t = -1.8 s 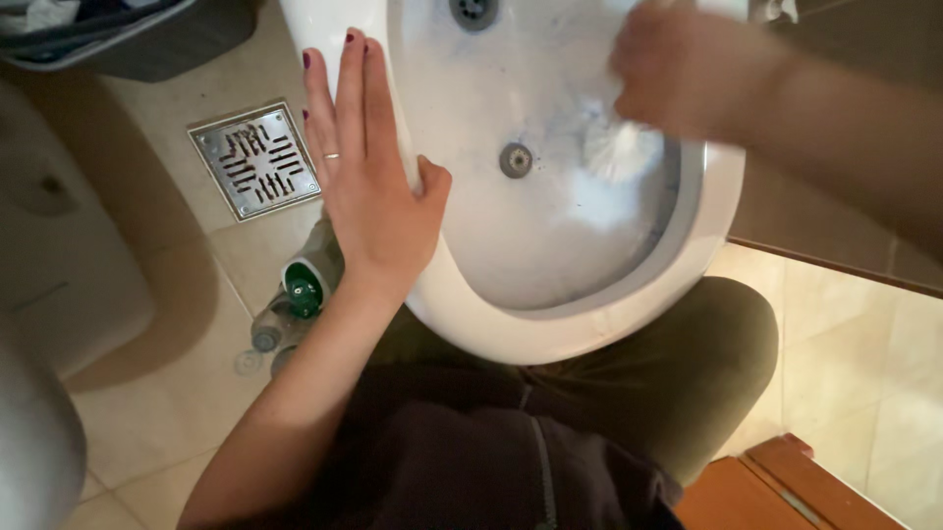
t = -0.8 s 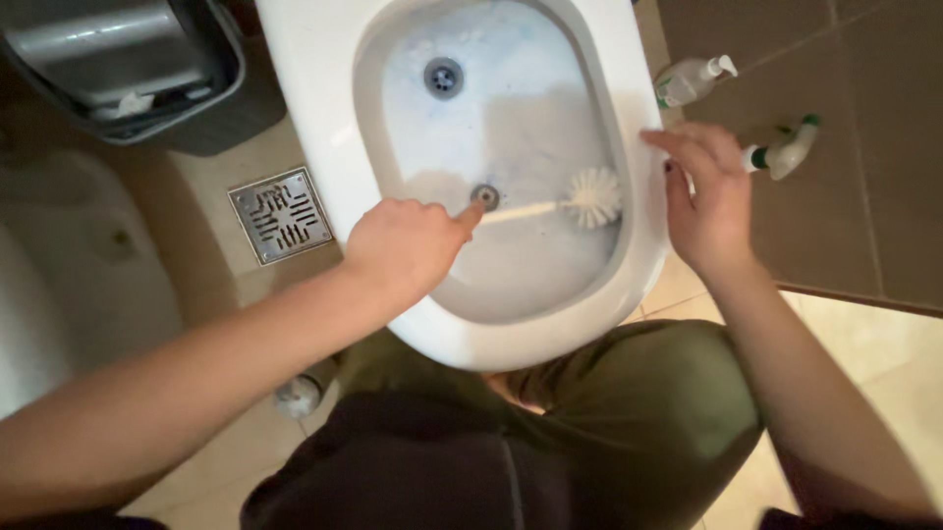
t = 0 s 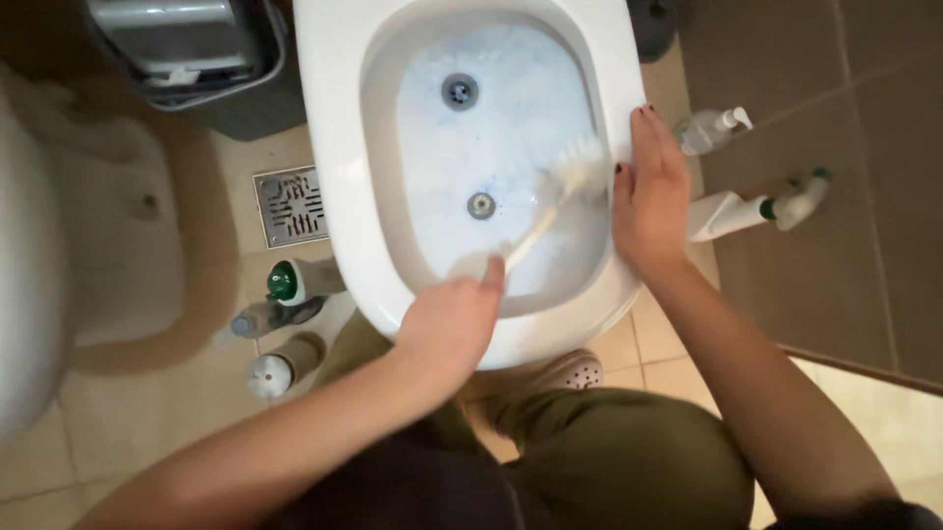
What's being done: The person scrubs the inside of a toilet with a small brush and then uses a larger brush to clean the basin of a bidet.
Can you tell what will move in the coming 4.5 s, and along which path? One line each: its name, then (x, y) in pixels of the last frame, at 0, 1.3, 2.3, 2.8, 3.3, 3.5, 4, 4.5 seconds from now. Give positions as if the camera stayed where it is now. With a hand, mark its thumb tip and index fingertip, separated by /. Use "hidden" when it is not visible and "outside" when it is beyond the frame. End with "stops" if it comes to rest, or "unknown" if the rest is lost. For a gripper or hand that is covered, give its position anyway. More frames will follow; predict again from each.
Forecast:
white toilet brush: (533, 236) (509, 162) (542, 253) (545, 135) (518, 99) (551, 130) (545, 244) (531, 165)
left hand: (474, 296)/(489, 255) (487, 246)/(475, 223) (518, 329)/(504, 280) (538, 202)/(521, 184) (519, 139)/(522, 140) (550, 186)/(542, 187) (517, 303)/(506, 271) (507, 232)/(493, 210)
right hand: (629, 171)/(638, 113) (614, 150)/(639, 88) (619, 140)/(645, 87) (615, 154)/(640, 92) (616, 154)/(641, 95) (615, 157)/(641, 98) (618, 151)/(644, 96) (611, 160)/(637, 110)

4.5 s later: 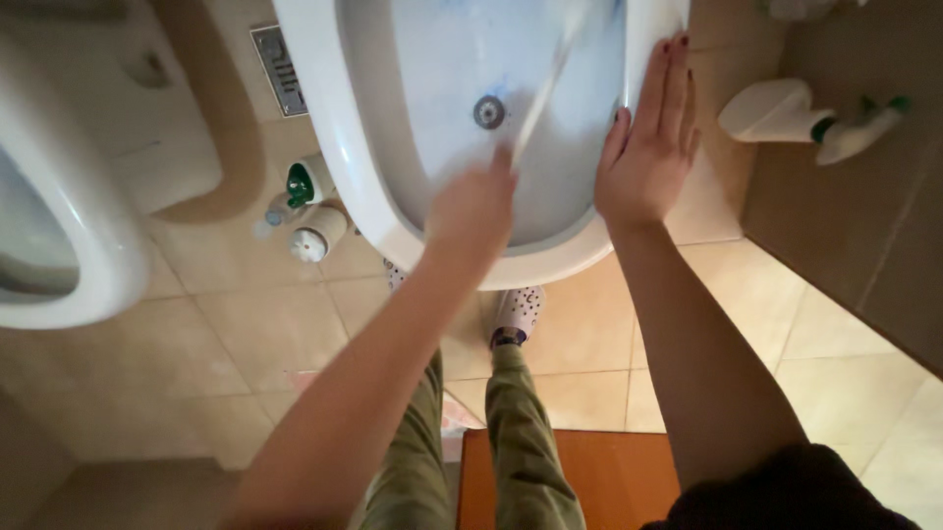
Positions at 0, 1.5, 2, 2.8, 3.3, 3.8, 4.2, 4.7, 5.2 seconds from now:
white toilet brush: (539, 100) (494, 142) (472, 69) (471, 142) (481, 166) (455, 125) (457, 110) (475, 141) (489, 147)
left hand: (508, 178)/(498, 147) (475, 213)/(464, 186) (446, 142)/(436, 124) (419, 241)/(424, 295) (411, 268)/(445, 324) (428, 202)/(428, 152) (431, 183)/(436, 127) (447, 215)/(454, 159) (459, 220)/(461, 160)

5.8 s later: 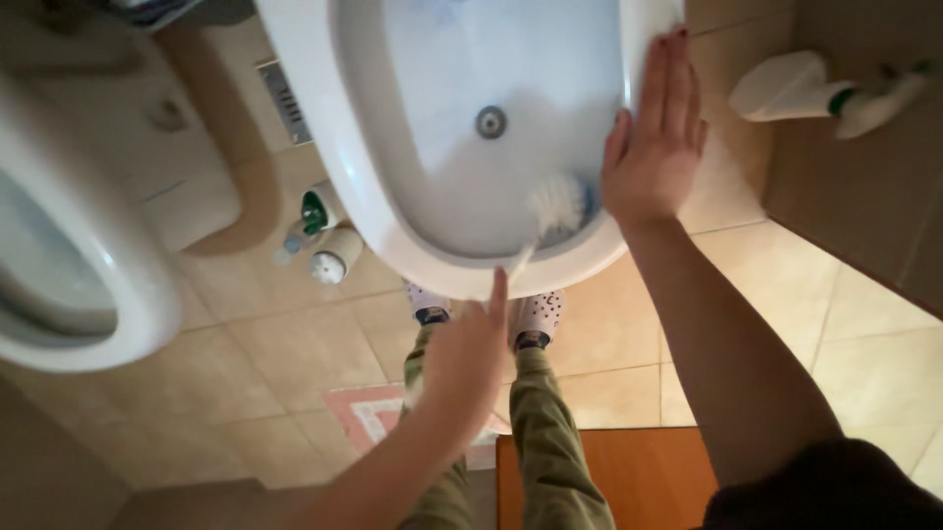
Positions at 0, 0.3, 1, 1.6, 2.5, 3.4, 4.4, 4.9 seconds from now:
white toilet brush: (520, 261) (509, 251) (501, 102) (472, 57) (436, 114) (499, 232) (475, 207) (490, 270)
left hand: (489, 332)/(493, 265) (455, 311)/(487, 243) (478, 162)/(476, 109) (483, 90)/(472, 59) (414, 171)/(406, 120) (469, 293)/(480, 232) (455, 264)/(452, 213) (444, 332)/(466, 269)

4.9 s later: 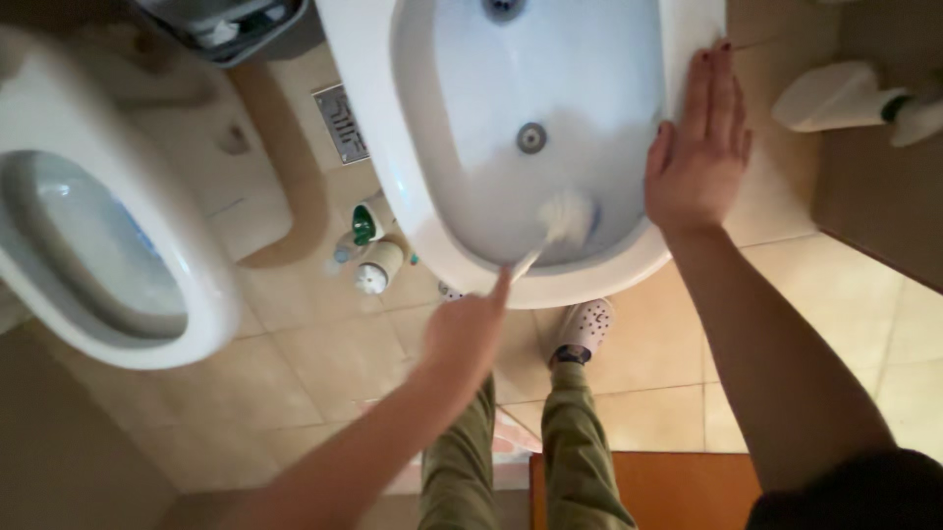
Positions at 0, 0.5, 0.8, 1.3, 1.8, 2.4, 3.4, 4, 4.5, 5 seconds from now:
white toilet brush: (523, 265) (504, 250) (514, 233) (467, 226) (547, 215) (560, 156) (542, 78) (503, 70) (532, 27) (524, 40)
left hand: (477, 325)/(500, 263) (459, 259)/(494, 231) (455, 237)/(487, 219) (405, 239)/(415, 230) (489, 247)/(527, 206) (508, 227)/(534, 187) (546, 107)/(524, 77) (509, 63)/(505, 42) (535, 65)/(530, 52) (522, 85)/(520, 66)
right hand: (667, 125)/(707, 61) (666, 123)/(701, 62) (668, 124)/(702, 58) (674, 125)/(707, 60) (670, 124)/(704, 60) (672, 124)/(698, 63) (661, 122)/(680, 67) (658, 118)/(684, 64) (666, 121)/(697, 60) (668, 121)/(692, 59)

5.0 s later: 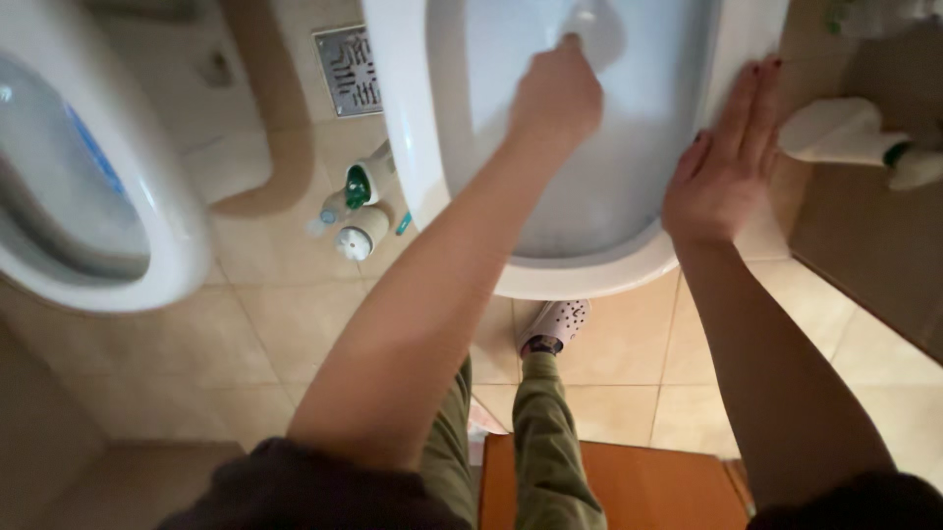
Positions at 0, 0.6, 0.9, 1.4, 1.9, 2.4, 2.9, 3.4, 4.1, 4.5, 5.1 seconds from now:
white toilet brush: (575, 26) (610, 99) (563, 120) (547, 204) (488, 58) (461, 126) (499, 181) (531, 80) (592, 101) (576, 82) (489, 149)
left hand: (564, 74)/(564, 53) (559, 170)/(577, 117) (550, 174)/(546, 131) (499, 255)/(507, 230) (404, 95)/(342, 62) (408, 99)/(334, 43) (414, 99)/(345, 38) (415, 96)/(351, 47) (419, 89)/(350, 30) (419, 91)/(353, 31) (415, 86)/(343, 29)
right hand: (711, 135)/(752, 77) (717, 129)/(765, 74) (711, 137)/(752, 73) (539, 272)/(560, 222) (499, 138)/(497, 91) (485, 207)/(476, 158) (540, 244)/(522, 196) (566, 164)/(548, 112) (627, 188)/(613, 128) (612, 163)/(597, 106) (537, 227)/(517, 168)

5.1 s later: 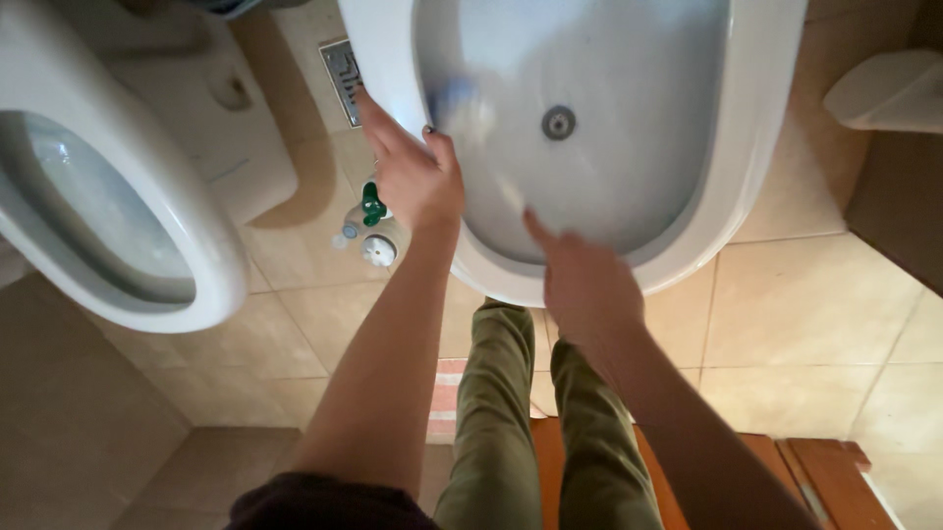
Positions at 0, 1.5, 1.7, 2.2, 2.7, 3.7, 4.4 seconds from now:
white toilet brush: (508, 188) (520, 41) (484, 32) (564, 9) (550, 21) (531, 24) (534, 27)
left hand: (429, 130)/(353, 88) (426, 125)/(346, 83) (422, 130)/(344, 91) (423, 132)/(347, 93) (426, 130)/(346, 91) (417, 128)/(335, 91) (413, 127)/(333, 91)
right hand: (562, 265)/(539, 204) (520, 78)/(533, 32) (487, 47)/outside (605, 105)/(577, 24) (543, 70)/(556, 14) (512, 74)/(522, 35) (595, 99)/(557, 29)

